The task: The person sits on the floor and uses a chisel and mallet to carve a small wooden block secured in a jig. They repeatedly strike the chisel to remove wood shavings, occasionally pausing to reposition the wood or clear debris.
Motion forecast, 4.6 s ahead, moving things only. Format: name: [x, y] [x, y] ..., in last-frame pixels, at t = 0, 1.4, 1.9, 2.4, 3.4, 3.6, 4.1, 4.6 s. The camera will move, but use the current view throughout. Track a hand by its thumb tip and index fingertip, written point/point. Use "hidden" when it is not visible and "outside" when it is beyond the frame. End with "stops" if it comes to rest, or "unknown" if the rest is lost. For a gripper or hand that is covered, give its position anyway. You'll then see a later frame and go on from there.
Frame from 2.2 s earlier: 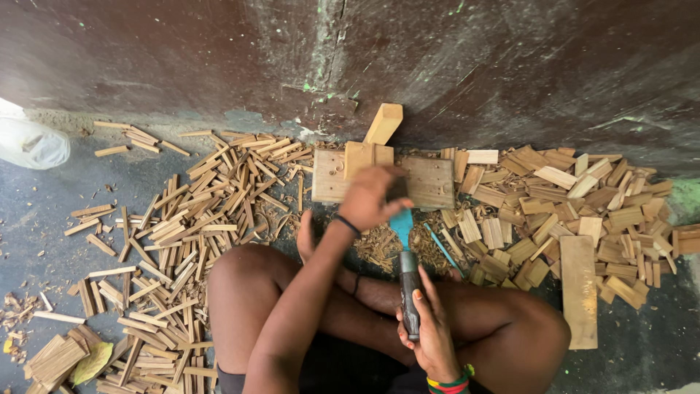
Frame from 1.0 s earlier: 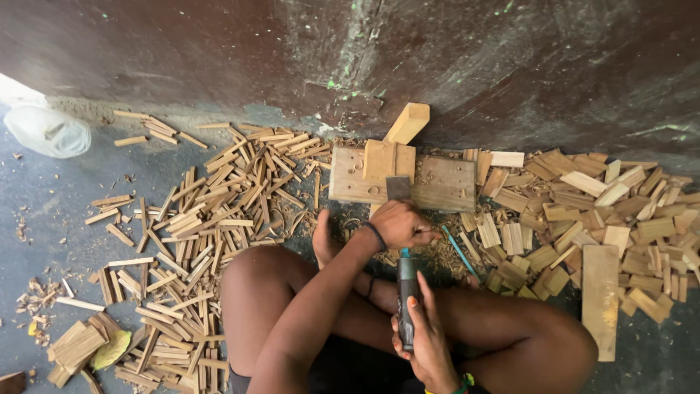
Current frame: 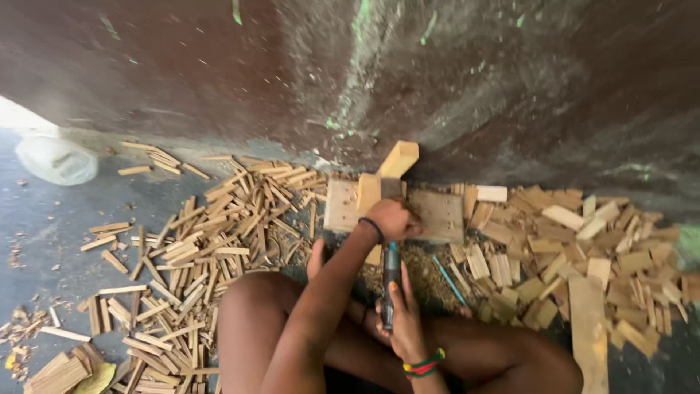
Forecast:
chisel with blue blade and dark handle: [392, 252] [395, 283] [394, 285] [395, 291] [407, 258] [422, 274] [422, 281] [406, 286]
left hand: [418, 229]/[411, 226] [429, 265]/[407, 265] [429, 269]/[410, 267] [426, 269]/[408, 270] [403, 246]/[398, 238] [381, 224]/[378, 203] [372, 222]/[373, 202] [403, 242]/[395, 215]
right hand: [393, 284]/[400, 263] [399, 318]/[406, 294] [402, 323]/[408, 295] [401, 327]/[408, 302] [408, 297]/[417, 273] [419, 306]/[428, 284] [422, 317]/[431, 294] [412, 326]/[418, 300]

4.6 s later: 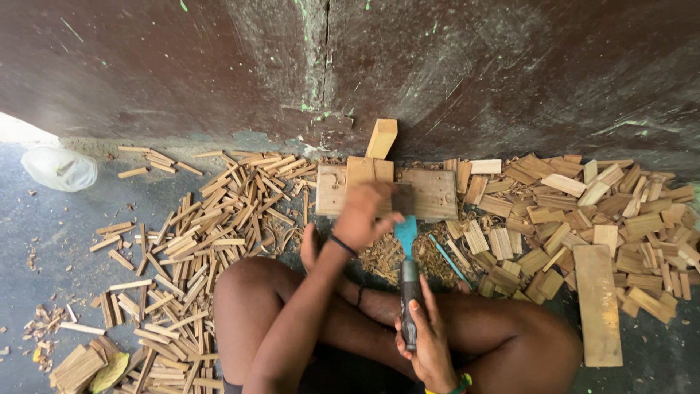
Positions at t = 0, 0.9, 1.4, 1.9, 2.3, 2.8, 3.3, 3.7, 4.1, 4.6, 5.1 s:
chisel with blue blade and dark handle: [408, 264] [385, 239] [383, 237] [414, 227] [445, 245] [437, 240] [440, 223] [436, 216] [433, 206] [418, 214] [417, 201]
thin wooden stick: [374, 171] [374, 171] [374, 171] [374, 171] [374, 171] [352, 180] [197, 313] outside hidden hidden hidden
bunch of loose wooden sticks: [166, 355] [166, 355] [166, 355] [166, 355] [166, 355] [166, 355] [166, 355] [166, 355] [166, 355] [175, 346] [152, 260]
left hand: [402, 219]/[393, 192] [414, 221]/[392, 223] [419, 215]/[393, 219] [412, 206]/[399, 207] [382, 179]/[359, 163] [338, 189]/[332, 183] [201, 303]/[196, 297] outside outside [220, 324]/[185, 311] [214, 236]/[179, 227]
right hand: [414, 304]/[422, 278] [387, 269]/[395, 247] [377, 267]/[394, 247] [417, 262]/[422, 239] [435, 279]/[452, 257] [428, 266]/[441, 248] [435, 233]/[435, 231] [435, 201]/[432, 210] [420, 200]/[417, 215] [414, 214]/[411, 227] [411, 206]/[411, 221]

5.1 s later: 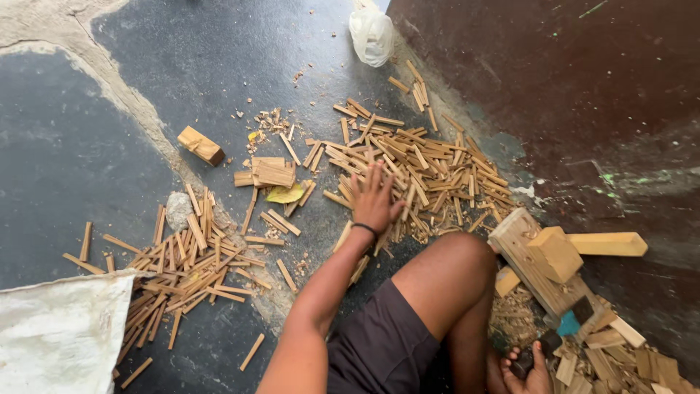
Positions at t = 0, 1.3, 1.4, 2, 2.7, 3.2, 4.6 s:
chisel with blue blade and dark handle: [552, 339] [546, 353] [544, 351] [527, 357] [530, 372] [540, 368] [536, 366]
thin wooden stick: [307, 193] [307, 173] [307, 174] [530, 264] [555, 284] [570, 297] [570, 297]
left hand: [407, 206]/[395, 176] [303, 176]/[301, 172] [306, 181]/[304, 176] [523, 259]/[530, 261] [562, 302]/[566, 297] [533, 295]/[552, 278] [558, 309]/[570, 289]
right hand: [543, 338]/[527, 346] [524, 348]/[518, 354] [522, 345]/[517, 347] [503, 369]/[497, 368] [504, 382]/[498, 380] [510, 376]/[505, 375] [507, 375]/[504, 374]

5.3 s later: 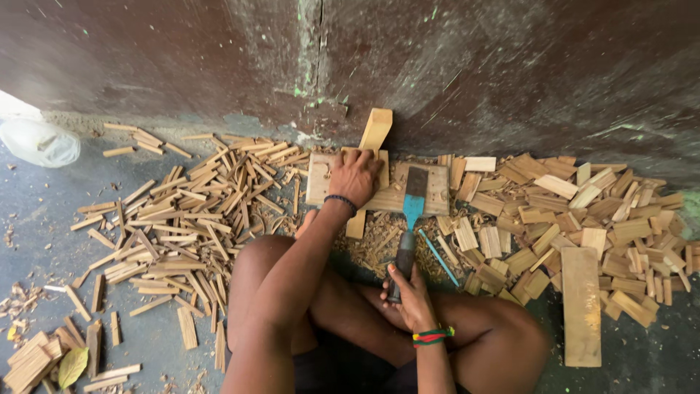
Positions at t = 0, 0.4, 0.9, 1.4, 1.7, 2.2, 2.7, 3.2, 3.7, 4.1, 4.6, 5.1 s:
chisel with blue blade and dark handle: [408, 235] [409, 233] [409, 234] [412, 236] [412, 237] [410, 235] [416, 242] [422, 258] [406, 257] [405, 255] [403, 253] [393, 225]
left hand: [376, 176]/[381, 159] [375, 176]/[377, 162] [373, 187]/[377, 155] [369, 190]/[363, 149] [379, 187]/[369, 147] [382, 179]/[369, 141] [400, 192]/[386, 145] [452, 254]/[437, 247] [438, 248]/[425, 243] [439, 248]/[425, 241] [438, 242]/[426, 240] [430, 216]/[414, 213]
right hand: [391, 267]/[395, 264] [393, 265]/[398, 265] [394, 263]/[397, 265] [399, 269]/[402, 270] [401, 267]/[402, 268] [398, 265]/[401, 265] [404, 280]/[408, 273] [426, 293]/[435, 266] [425, 287]/[420, 267] [424, 287]/[419, 266] [416, 285]/[416, 265] [402, 256]/[407, 235]

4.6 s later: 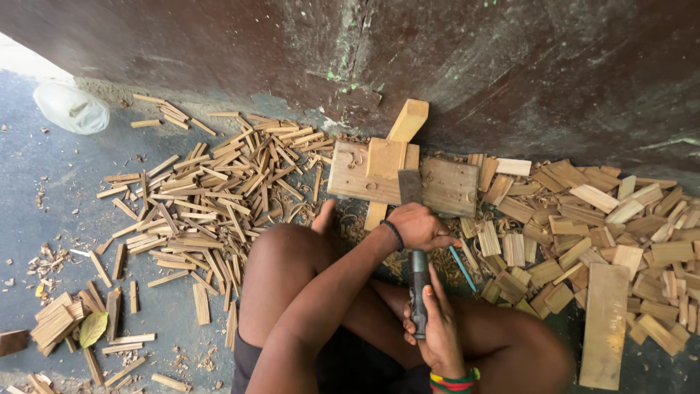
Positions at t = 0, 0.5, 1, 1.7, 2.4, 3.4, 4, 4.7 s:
chisel with blue blade and dark handle: [418, 255] [411, 225] [411, 239] [423, 243] [416, 259] [417, 257] [413, 226] [436, 239]
left hand: [456, 248]/[443, 243] [450, 218]/[433, 212] [443, 218]/[435, 216] [465, 237]/[459, 230] [451, 248]/[442, 242] [453, 243]/[432, 241] [444, 212]/[437, 208] [421, 226]/[422, 219]
right hand: [429, 290]/[430, 269] [418, 259]/[424, 237] [410, 254]/[417, 238] [431, 279]/[435, 255] [425, 292]/[429, 268] [428, 291]/[430, 268] [416, 254]/[424, 235] [441, 278]/[445, 253]

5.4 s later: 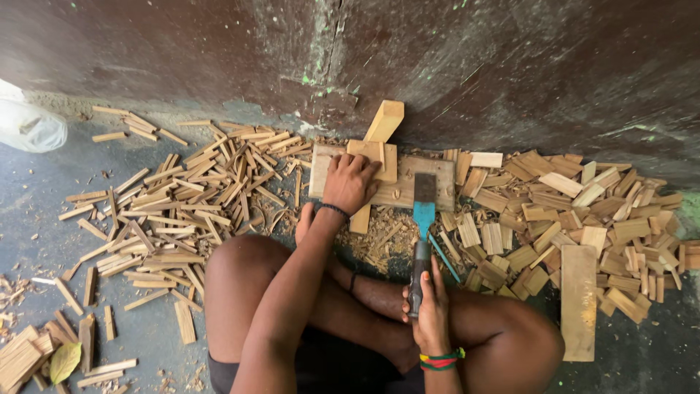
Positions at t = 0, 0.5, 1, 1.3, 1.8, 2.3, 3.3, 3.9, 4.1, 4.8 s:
chisel with blue blade and dark handle: [422, 245] [419, 245] [421, 246] [411, 251] [400, 258] [398, 257] [392, 256] [389, 235] [396, 233] [399, 257]
left hand: [377, 180]/[378, 161] [384, 178]/[368, 165] [380, 173]/[369, 153] [429, 220]/[425, 187] [432, 237]/[418, 231] [429, 236]/[421, 232] [426, 231]/[416, 229] [419, 210]/[410, 208] [424, 197]/[411, 197] [431, 245]/[415, 237]
right hand: [425, 272]/[431, 253] [421, 275]/[428, 256] [422, 276]/[432, 256] [417, 287]/[424, 263] [410, 293]/[412, 269] [409, 292]/[411, 268] [398, 290]/[403, 269] [390, 262]/[398, 243] [387, 254]/[399, 236] [409, 291]/[411, 266]

